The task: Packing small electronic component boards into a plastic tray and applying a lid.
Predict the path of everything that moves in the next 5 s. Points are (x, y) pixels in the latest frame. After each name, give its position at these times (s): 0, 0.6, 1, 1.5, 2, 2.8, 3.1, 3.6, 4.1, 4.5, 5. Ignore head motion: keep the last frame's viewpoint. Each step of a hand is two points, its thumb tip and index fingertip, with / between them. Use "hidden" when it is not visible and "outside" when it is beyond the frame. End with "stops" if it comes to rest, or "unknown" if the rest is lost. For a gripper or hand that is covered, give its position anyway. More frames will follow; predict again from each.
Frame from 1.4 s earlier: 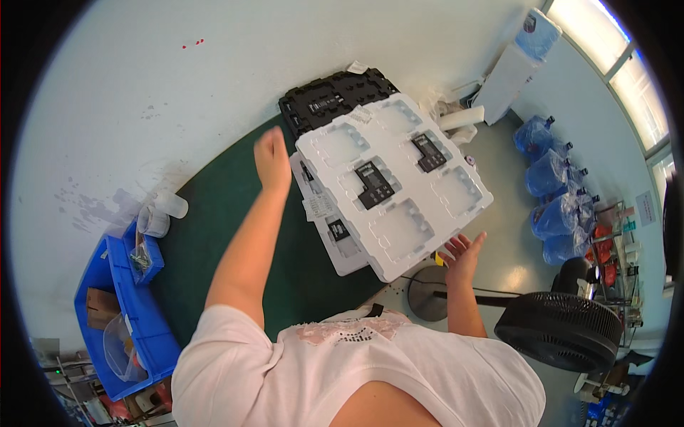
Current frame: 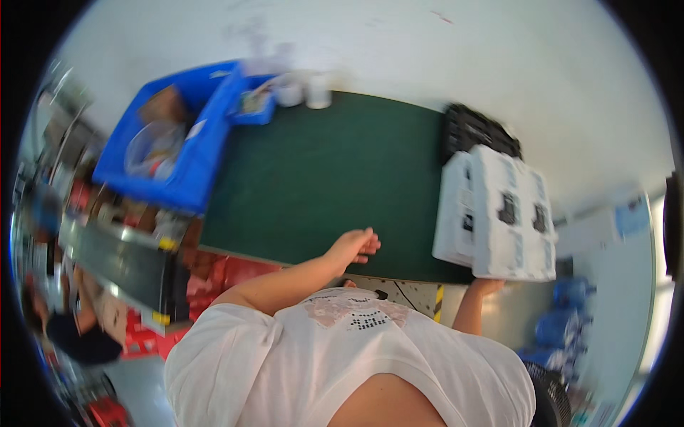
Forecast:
orange plastic stool: hidden (207, 419) (207, 419) (207, 419) (207, 419) (207, 419) (207, 419) (207, 419) (207, 419) (207, 419) (224, 401)
left hand: (369, 225)/(376, 236) (228, 416)/(235, 409) outside/(279, 425) (259, 421)/(262, 422) (197, 408)/(199, 408) (202, 426)/(201, 425) outside (201, 425)/(198, 421) (163, 378)/(161, 374) (188, 342)/(186, 327) (188, 347)/(185, 330)
right hand: (497, 267)/(500, 264) (275, 257)/(282, 230) unknown

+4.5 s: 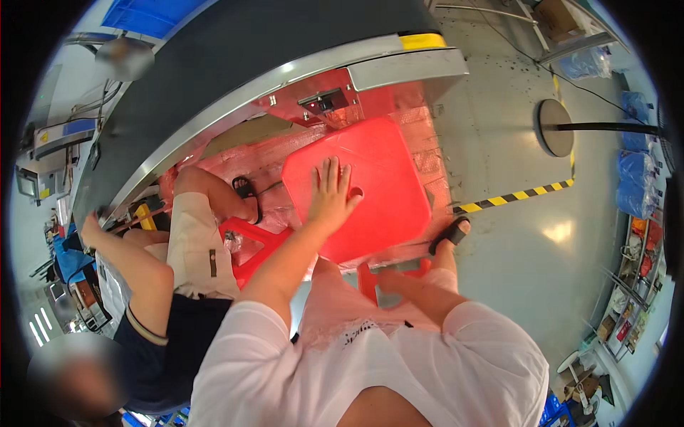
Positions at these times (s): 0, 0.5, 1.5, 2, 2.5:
orange plastic stool: (385, 280) (398, 287) hidden hidden hidden
left hand: (355, 195)/(346, 165) (354, 208)/(341, 178) (359, 191)/(346, 164) (364, 234)/(351, 211) (348, 248)/(333, 225)
right hand: (382, 284)/(385, 282) (333, 280)/(332, 272) (362, 264)/(365, 265) (398, 238)/(398, 235) outside

